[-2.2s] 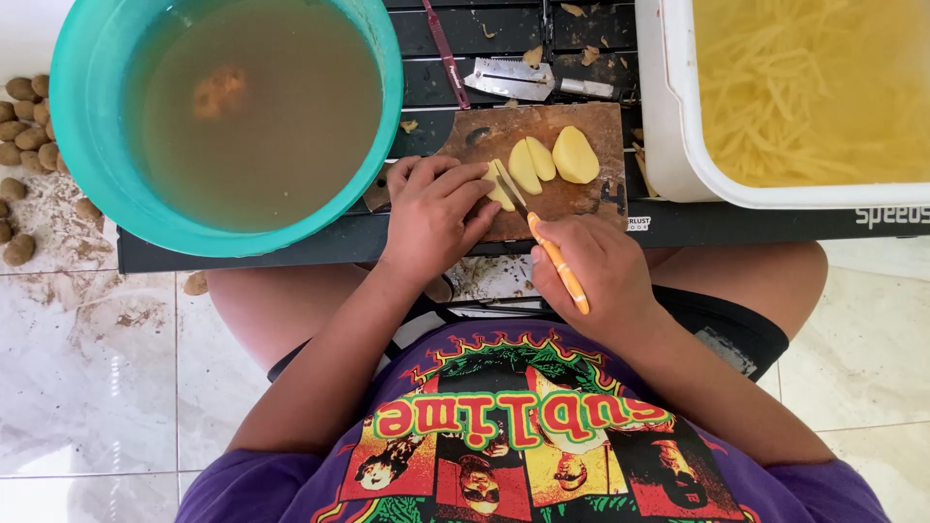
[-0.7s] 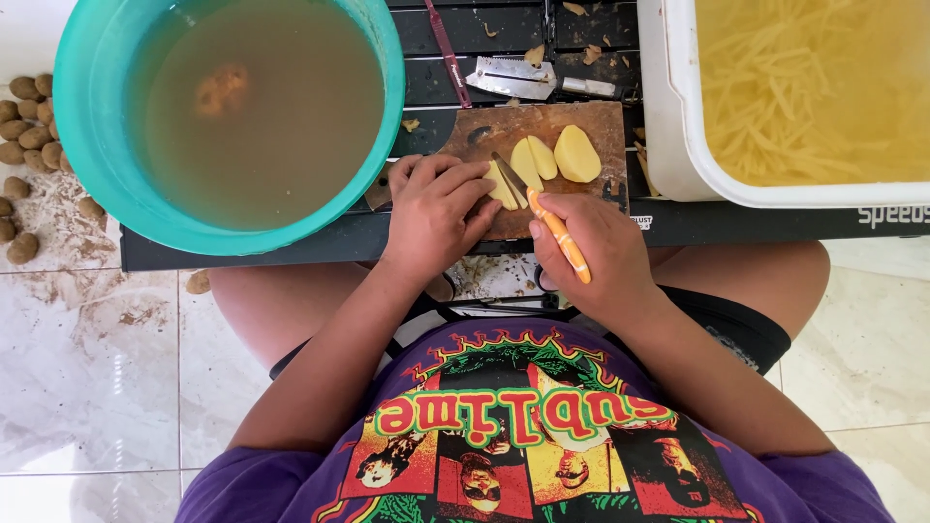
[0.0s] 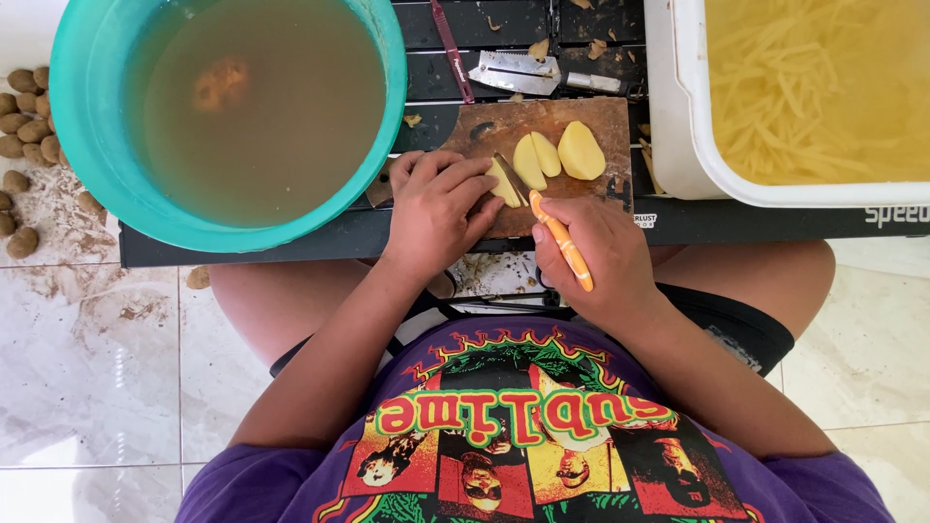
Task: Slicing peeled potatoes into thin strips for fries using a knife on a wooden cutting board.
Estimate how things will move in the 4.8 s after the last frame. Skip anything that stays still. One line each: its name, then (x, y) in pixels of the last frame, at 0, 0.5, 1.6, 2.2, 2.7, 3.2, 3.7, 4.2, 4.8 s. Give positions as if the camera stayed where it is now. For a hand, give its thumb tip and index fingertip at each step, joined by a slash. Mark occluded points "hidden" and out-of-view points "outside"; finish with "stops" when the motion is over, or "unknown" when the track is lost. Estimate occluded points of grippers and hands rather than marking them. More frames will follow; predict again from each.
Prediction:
orange-handled knife: (542, 214) (548, 224) (540, 220) (555, 235) (552, 218) (534, 205) (534, 205) (539, 232) (572, 246)
right hand: (533, 228)/(541, 205) (539, 241)/(549, 215) (531, 238)/(537, 210) (553, 251)/(553, 232) (546, 238)/(553, 211) (525, 219)/(530, 196) (524, 217)/(529, 194) (529, 248)/(535, 230) (575, 260)/(579, 239)

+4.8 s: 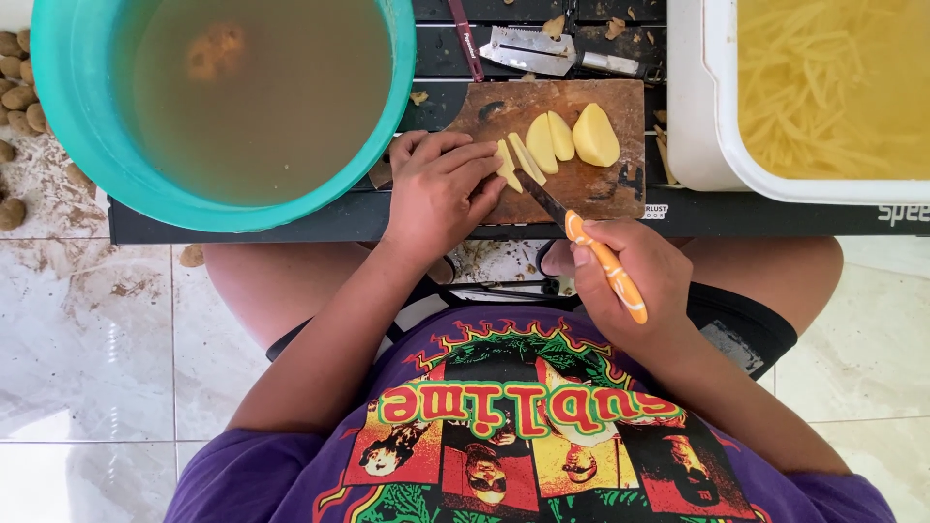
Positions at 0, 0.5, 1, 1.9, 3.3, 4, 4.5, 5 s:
orange-handled knife: (578, 235) (571, 217) (538, 197) (560, 240) (545, 221) (560, 232) (604, 217) (626, 203)
right hand: (582, 250)/(586, 228) (573, 232)/(578, 213) (529, 209)/(533, 187) (557, 254)/(560, 235) (539, 241)/(543, 218) (559, 251)/(563, 227) (612, 231)/(616, 211) (654, 205)/(650, 194)

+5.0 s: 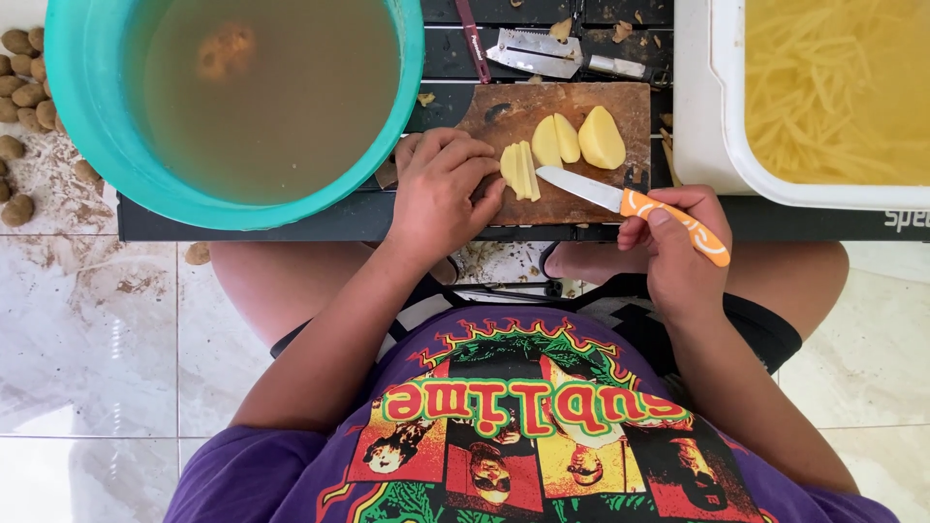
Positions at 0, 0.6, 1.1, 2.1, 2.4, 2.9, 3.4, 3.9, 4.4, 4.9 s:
orange-handled knife: (631, 205) (608, 199) (601, 200) (611, 194) (632, 204) (928, 116) outside outside outside (703, 217)
potato slice cut into strips: (519, 170) (528, 174) (527, 173) (543, 162) (560, 165) (854, 17) hidden hidden hidden hidden
half-moon potato slice: (545, 144) (545, 144) (545, 144) (545, 144) (545, 144) (545, 144) (545, 144) (549, 145) (552, 145) (519, 159)
left hand: (503, 172)/(501, 168) (511, 185)/(507, 171) (521, 197)/(518, 180) (493, 176)/(496, 151) (494, 172)/(484, 170) (488, 183)/(490, 176) (494, 180)/(498, 169) (784, 36)/(825, 11) (559, 178)/(561, 94) (523, 180)/(520, 105)
right hand: (659, 207)/(654, 196) (636, 201)/(634, 187) (636, 205)/(631, 187) (656, 205)/(646, 186) (683, 215)/(670, 194) outside outside outside outside (702, 245)/(731, 223)

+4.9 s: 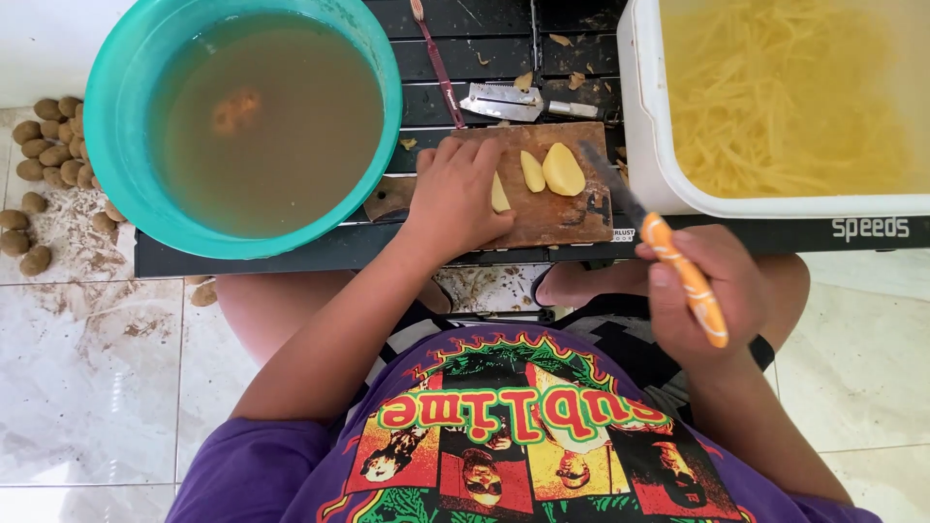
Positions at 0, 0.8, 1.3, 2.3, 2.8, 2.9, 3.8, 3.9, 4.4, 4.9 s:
orange-handled knife: (657, 235) (521, 208) (527, 225) (573, 237) (528, 205) (523, 202) (537, 259) (545, 268) (551, 244) (553, 245)
left hand: (505, 212)/(497, 147) (489, 205)/(489, 198) stops
right hand: (660, 260)/(680, 239) (512, 222)/(516, 198) (519, 240)/(522, 219) (569, 244)/(569, 224) (527, 215)/(528, 195) (522, 212)/(523, 191) (533, 278)/(533, 258) (541, 283)/(539, 263) (550, 257)/(550, 236) (553, 258)/(555, 237)

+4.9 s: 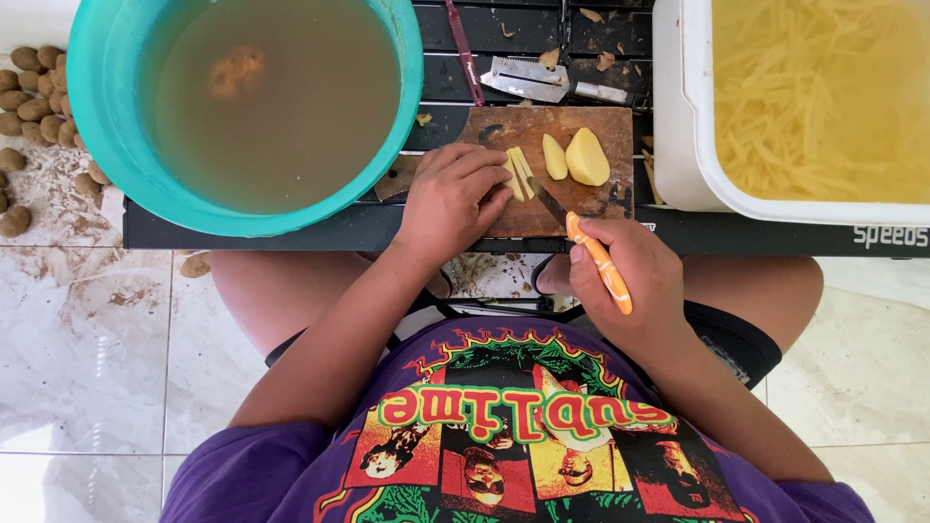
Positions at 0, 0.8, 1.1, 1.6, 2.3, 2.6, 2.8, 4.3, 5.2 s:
orange-handled knife: (578, 234) (548, 195) (548, 197) (544, 219) (549, 248) (556, 260) (559, 263) (549, 233) (570, 223)
right hand: (577, 249)/(580, 226) (540, 210)/(543, 186) (537, 210)/(543, 189) (536, 236)/(537, 219) (541, 269)/(543, 249) (547, 279)/(550, 260) (548, 283)/(552, 261) (542, 254)/(555, 238) (559, 244)/(574, 225)

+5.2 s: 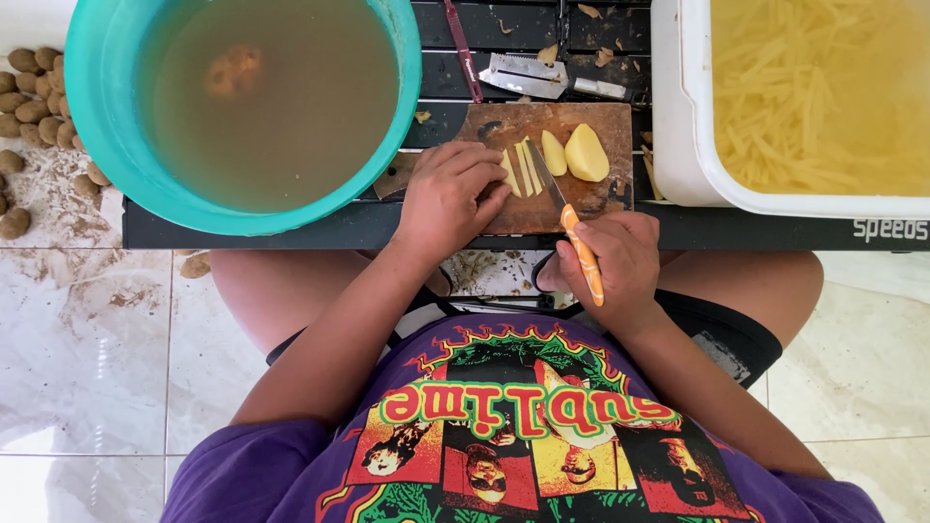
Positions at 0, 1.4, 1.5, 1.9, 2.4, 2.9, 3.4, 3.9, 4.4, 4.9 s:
orange-handled knife: (568, 218) (548, 219) (545, 213) (547, 192) (553, 164) (557, 194) (566, 231) (577, 218) (585, 216) (576, 216)
right hand: (558, 239)/(573, 220) (539, 241)/(545, 213) (537, 234)/(542, 204) (535, 203)/(539, 178) (545, 163)/(543, 151) (547, 197)/(548, 184) (559, 235)/(559, 218) (577, 223)/(577, 203) (584, 219)/(583, 200) (575, 223)/(575, 203)

